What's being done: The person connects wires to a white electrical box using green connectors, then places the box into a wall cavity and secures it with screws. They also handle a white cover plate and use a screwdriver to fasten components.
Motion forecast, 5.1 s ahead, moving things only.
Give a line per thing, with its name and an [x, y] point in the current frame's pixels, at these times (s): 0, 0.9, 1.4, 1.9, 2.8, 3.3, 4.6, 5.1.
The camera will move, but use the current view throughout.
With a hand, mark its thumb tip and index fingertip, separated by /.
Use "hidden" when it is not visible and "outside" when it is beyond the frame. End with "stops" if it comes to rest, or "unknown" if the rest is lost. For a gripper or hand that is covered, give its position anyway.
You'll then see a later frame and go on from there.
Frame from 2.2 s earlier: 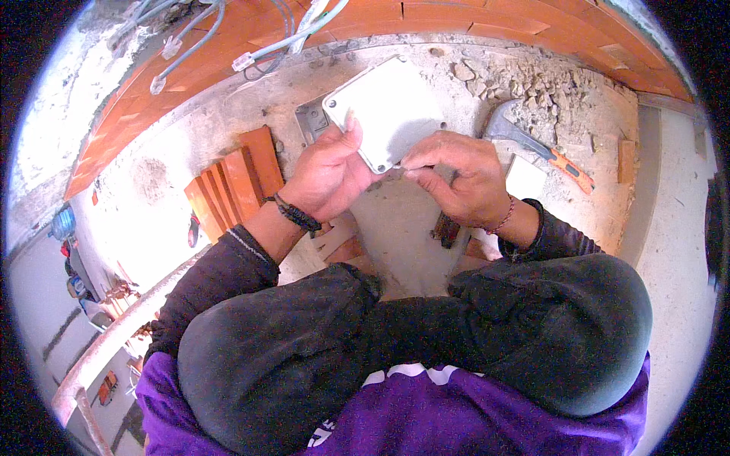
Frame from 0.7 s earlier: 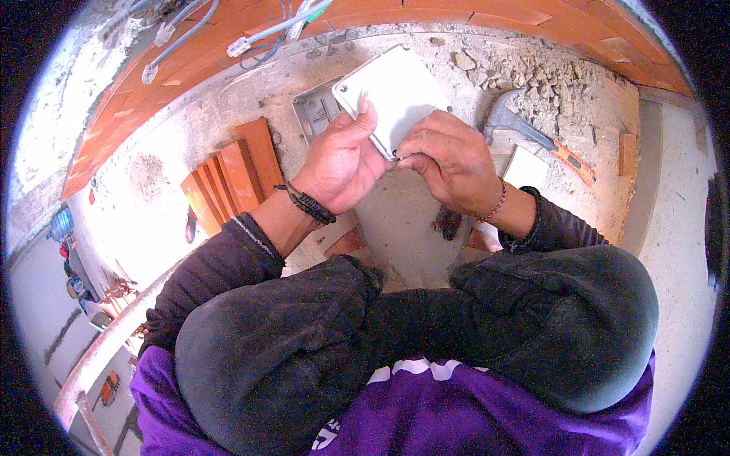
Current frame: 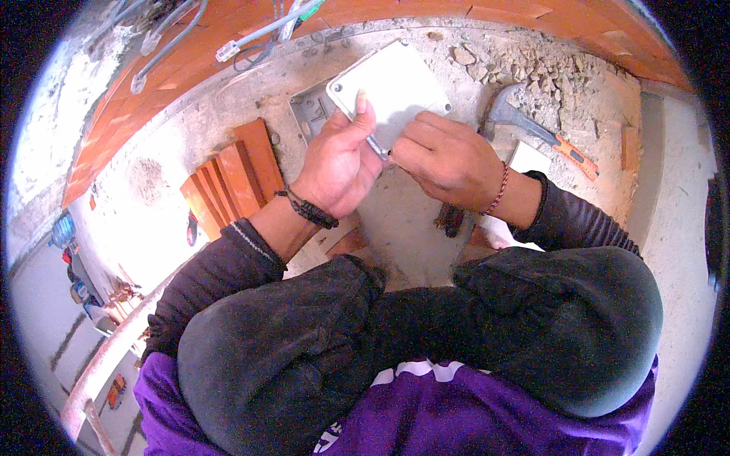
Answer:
white square cover plate: [387, 96] [379, 98] [372, 94] [365, 90] [382, 96] [390, 97] [390, 111] [388, 112]
red and black screwdriver: [452, 213] [452, 213] [450, 227] [446, 173] [553, 128] [533, 133] [493, 127] [491, 127]
small metal screw: [388, 156] [375, 151] [368, 146] [360, 142] [378, 149] [386, 152] [387, 196] [379, 207]
left hand: [367, 99]/[384, 81] [346, 94]/[377, 83] unknown
right hand: [412, 167]/[402, 155] [449, 209]/[442, 206] [443, 214]/[441, 211] [431, 206]/[415, 203] [623, 159]/[649, 74] [592, 154]/[621, 64] unknown

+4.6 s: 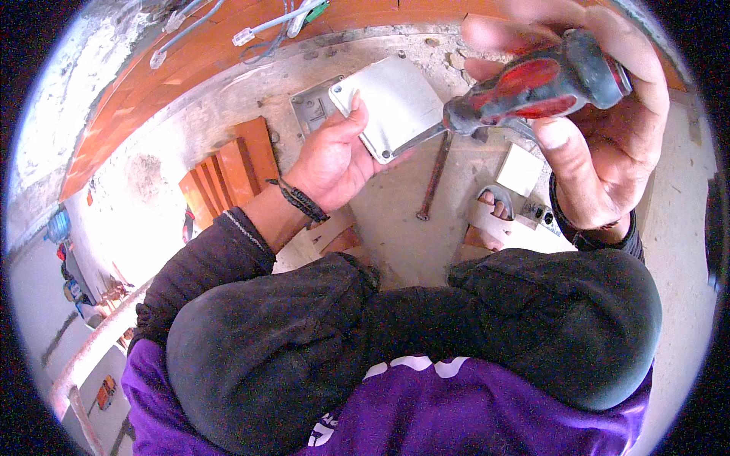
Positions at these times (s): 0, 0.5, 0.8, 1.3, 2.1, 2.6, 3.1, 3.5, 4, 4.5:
white square cover plate: [390, 107] [388, 108] [400, 107] [363, 80] [341, 65] [336, 72] [353, 80] [355, 80] [352, 73] [351, 76]
red and black screwdriver: [485, 108] [477, 109] [503, 107] [474, 138] [467, 134] [489, 109] [504, 74] [502, 76] [501, 87] [498, 89]
small metal screw: [387, 154] [379, 156] [398, 150] [365, 132] [355, 118] [354, 124] [362, 141] [364, 142] hidden hidden
left hand: [362, 94]/[393, 90] [367, 93]/[398, 92] [369, 94]/[399, 92] [348, 76]/[364, 69] [331, 72]/[344, 61] [337, 75]/[345, 65] [360, 90]/[362, 77] [366, 93]/[365, 78] [368, 99]/[365, 84] [368, 107]/[366, 90]
right hand: [546, 151]/[623, 16] [477, 104]/outside [517, 152]/[599, 35] [519, 160]/[521, 134] [503, 161]/[501, 141] [525, 136]/[513, 115] [537, 111]/[530, 77] [535, 111]/[529, 77] [542, 119]/[539, 104] [528, 127]/[529, 101]

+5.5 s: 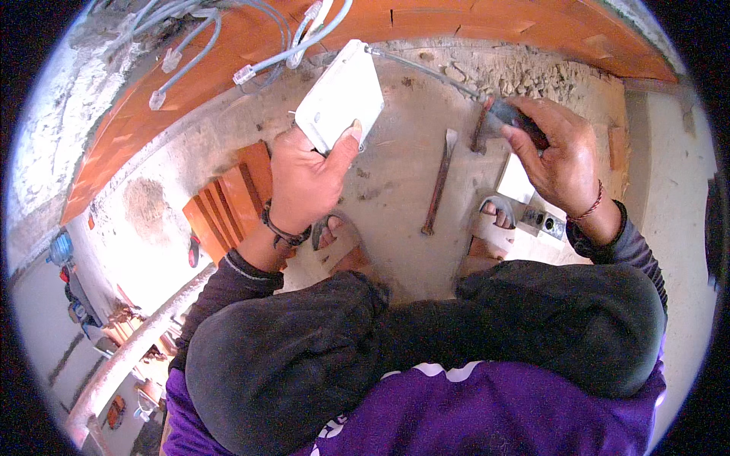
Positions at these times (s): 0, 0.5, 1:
white square cover plate: [340, 99] [304, 118] [313, 138]
red and black screwdriver: [484, 103] [472, 106] [404, 160]
left hand: [357, 128]/[356, 112] [294, 115]/[297, 109] [305, 130]/[288, 125]
right hand: [507, 127]/[514, 109] [479, 126]/[475, 143] [417, 180]/[426, 174]

